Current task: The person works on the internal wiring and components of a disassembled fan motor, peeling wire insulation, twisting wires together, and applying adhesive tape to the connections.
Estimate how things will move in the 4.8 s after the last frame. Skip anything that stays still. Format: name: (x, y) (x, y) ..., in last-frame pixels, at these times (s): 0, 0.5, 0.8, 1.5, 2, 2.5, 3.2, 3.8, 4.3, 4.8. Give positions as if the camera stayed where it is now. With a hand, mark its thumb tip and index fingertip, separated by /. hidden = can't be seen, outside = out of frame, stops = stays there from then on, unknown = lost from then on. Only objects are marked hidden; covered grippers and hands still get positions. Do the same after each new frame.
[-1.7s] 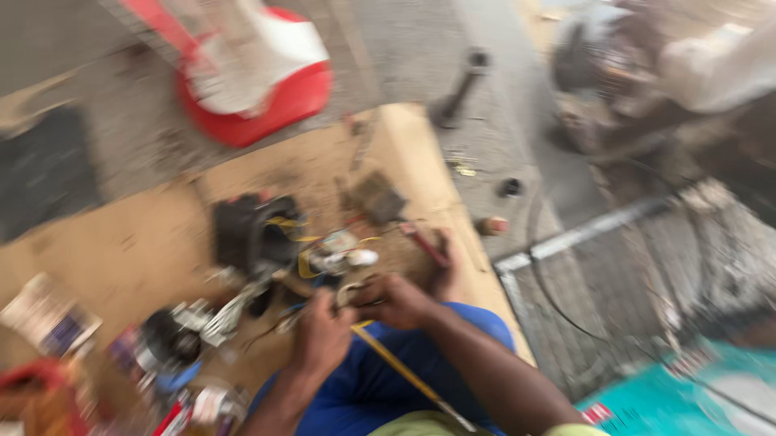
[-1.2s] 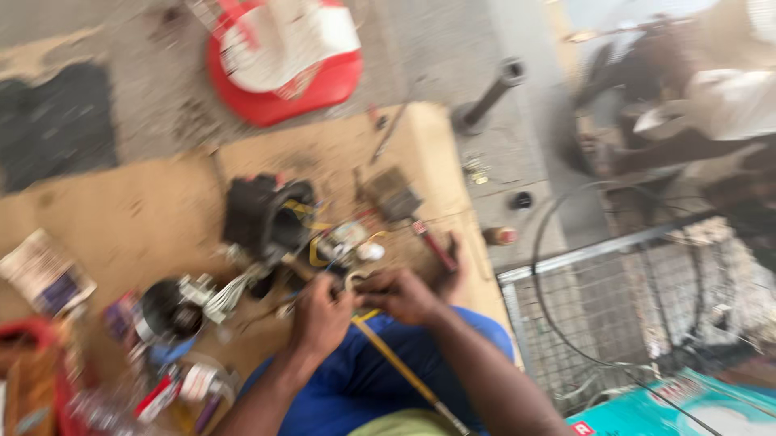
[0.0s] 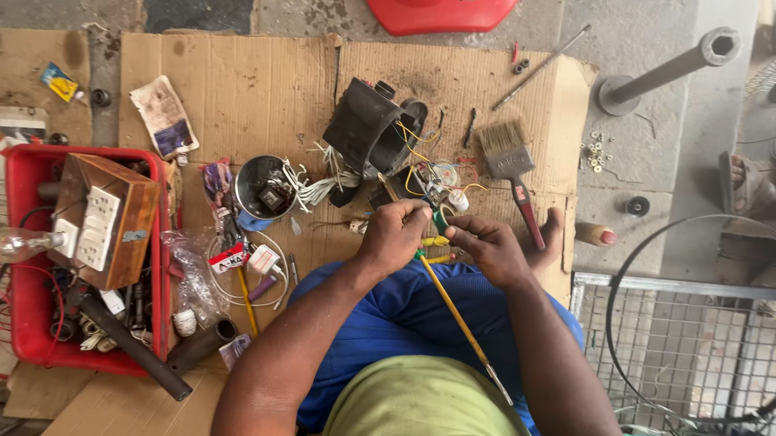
green tape roll: (443, 220) (432, 232) (435, 252) (439, 174) (435, 165) (429, 162) (453, 152) (465, 156) (466, 160) (440, 176)
left hand: (430, 213)/(432, 218) (421, 228)/(415, 230) (419, 244)/(414, 255) (416, 211)/(412, 169) (420, 195)/(421, 191) (403, 200)/(404, 187) (433, 183)/(433, 174) (440, 182)/(437, 181) (442, 185)/(440, 181) (434, 176)/(437, 161)
right hand: (450, 232)/(443, 223) (445, 240)/(437, 234) (453, 248)/(440, 255) (432, 207)/(429, 189) (428, 198)/(428, 179) (419, 191)/(419, 181) (441, 178)/(441, 167) (450, 178)/(449, 171) (454, 190)/(456, 181) (443, 189)/(443, 181)

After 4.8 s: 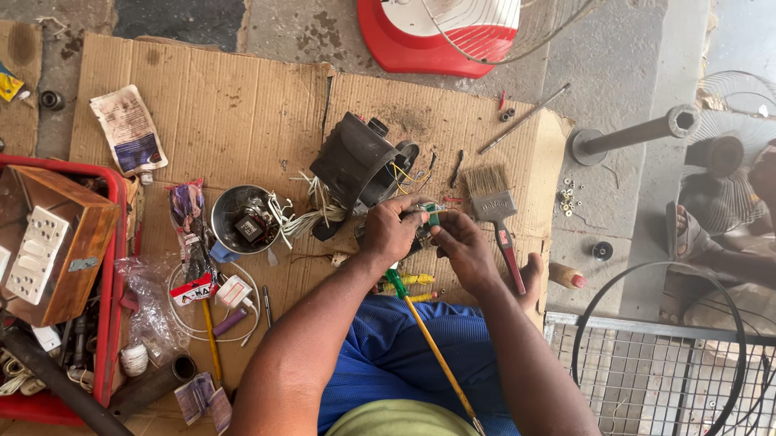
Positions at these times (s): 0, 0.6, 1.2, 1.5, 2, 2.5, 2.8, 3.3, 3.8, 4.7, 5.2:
green tape roll: (430, 214) (432, 217) (432, 221) (433, 222) (446, 224) (440, 212) (437, 224) (435, 221) (433, 221) (434, 219) (437, 230)
left hand: (425, 215)/(428, 200) (427, 210)/(431, 201) (425, 206)/(423, 203) (425, 205)/(423, 203) (428, 218)/(430, 213) (429, 222)/(428, 218) (426, 215)/(424, 211) (423, 211)/(421, 211) (421, 205)/(418, 206) (419, 219)/(422, 217) (424, 221)/(428, 213)
right hand: (433, 229)/(432, 220) (432, 232)/(430, 220) (435, 236)/(434, 226) (438, 240)/(437, 229) (452, 240)/(456, 202) (436, 240)/(469, 193) (434, 242)/(461, 206) (430, 236)/(448, 207) (431, 240)/(446, 214) (430, 244)/(460, 200) (433, 246)/(454, 211)

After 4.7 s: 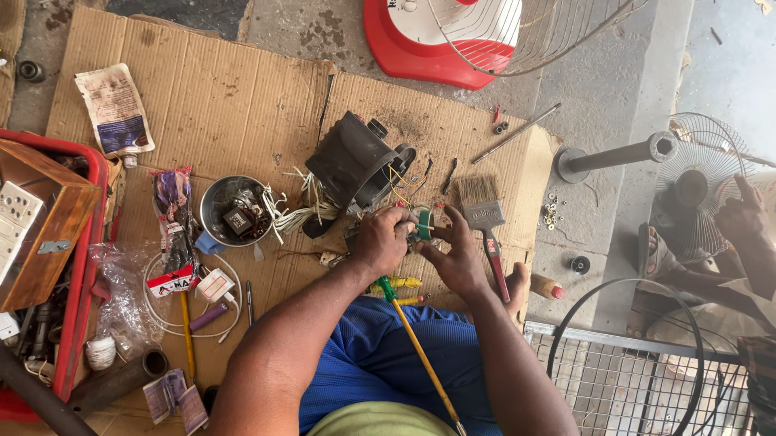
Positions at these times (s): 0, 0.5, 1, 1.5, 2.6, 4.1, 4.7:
right hand: (419, 248)/(449, 206) (422, 250)/(444, 217) (421, 247)/(438, 221) (442, 260)/(455, 205) (427, 245)/(445, 221) (424, 250)/(439, 226) (425, 254)/(441, 229)

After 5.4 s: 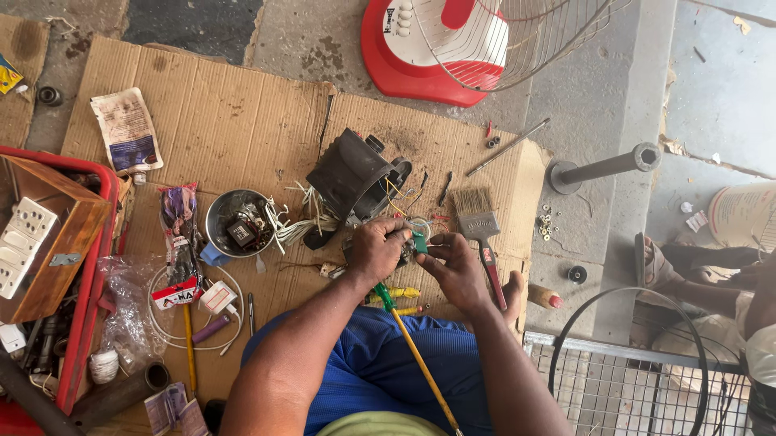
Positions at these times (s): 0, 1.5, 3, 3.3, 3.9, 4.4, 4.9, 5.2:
green tape roll: (420, 241) (427, 238) (411, 272) (410, 268) (406, 248) (421, 234) (413, 267) (416, 269)
left hand: (409, 233)/(411, 230) (412, 256)/(413, 247) (414, 255)/(415, 251) (412, 257)/(424, 247) (405, 242)/(409, 242) (419, 246)/(400, 221) (414, 253)/(417, 247) (414, 249)/(412, 247)
right hand: (420, 258)/(431, 243) (424, 260)/(437, 233) (427, 256)/(428, 257) (428, 254)/(426, 259) (431, 254)/(426, 260) (432, 253)/(428, 254) (426, 249)/(426, 249) (428, 248)/(418, 250)

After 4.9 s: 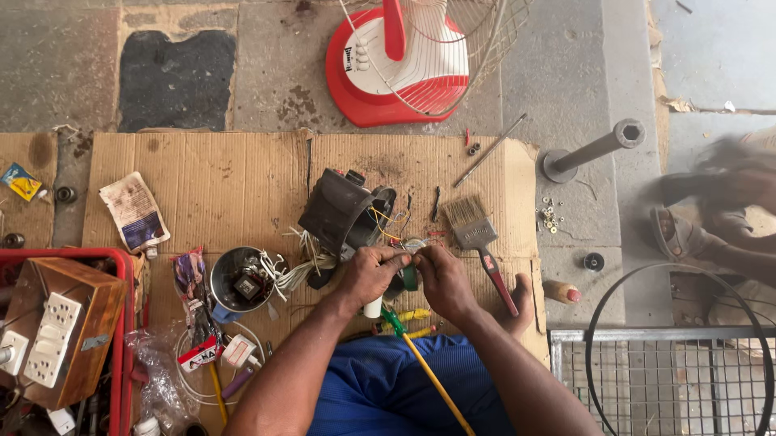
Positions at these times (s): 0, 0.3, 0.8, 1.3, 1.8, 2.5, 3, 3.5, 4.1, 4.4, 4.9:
green tape roll: (410, 277) (412, 279) (409, 269) (398, 256) (399, 244) (412, 267) (392, 254) (398, 238) hidden hidden hidden
left hand: (408, 263)/(411, 257) (406, 260)/(406, 258) (402, 253)/(406, 246) (394, 252)/(395, 247) (393, 253)/(380, 233) (403, 269)/(406, 248) (387, 246)/(391, 243) (397, 252)/(384, 233) (403, 256)/(406, 243) (393, 252)/(402, 247) (396, 251)/(397, 246)
right hand: (418, 258)/(419, 258) (420, 257)/(412, 260) (419, 252)/(419, 251) (421, 253)/(415, 255) (418, 255)/(415, 257) (419, 246)/(418, 241) (420, 246)/(419, 248) (422, 245)/(421, 246) (408, 245)/(406, 243) (397, 247)/(406, 225) (397, 260)/(402, 257)

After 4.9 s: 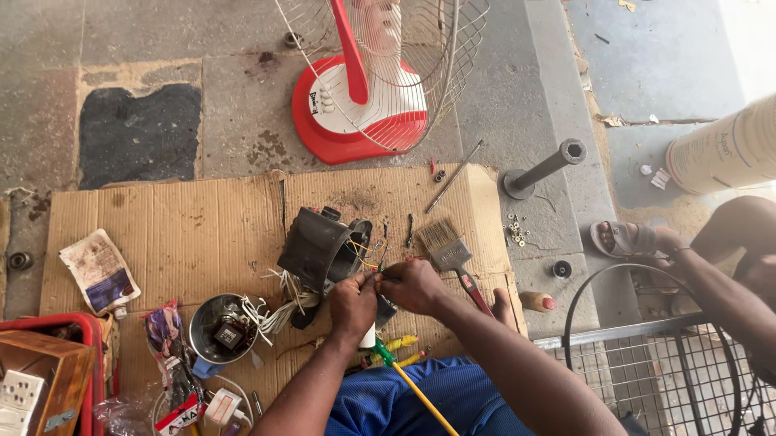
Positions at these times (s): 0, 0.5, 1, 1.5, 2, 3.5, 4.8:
green tape roll: hidden hidden (465, 334) (462, 314) (460, 308) hidden (411, 294)
white cylindrical capacitor with wires: (367, 335) (367, 331) (364, 330) (364, 322) (366, 317) (343, 347) (343, 343)
left hand: (378, 276)/(378, 271) (375, 270)/(377, 278) (379, 278)/(380, 279) (380, 273)/(379, 269) (368, 269)/(368, 268) (355, 294)/(352, 293) (347, 296)/(345, 292)
right hand: (380, 284)/(385, 280) (386, 363)/(381, 359) (479, 315)/(460, 311) (481, 307)/(463, 292) (461, 310)/(464, 288) (419, 280)/(424, 276) (403, 304)/(410, 277)

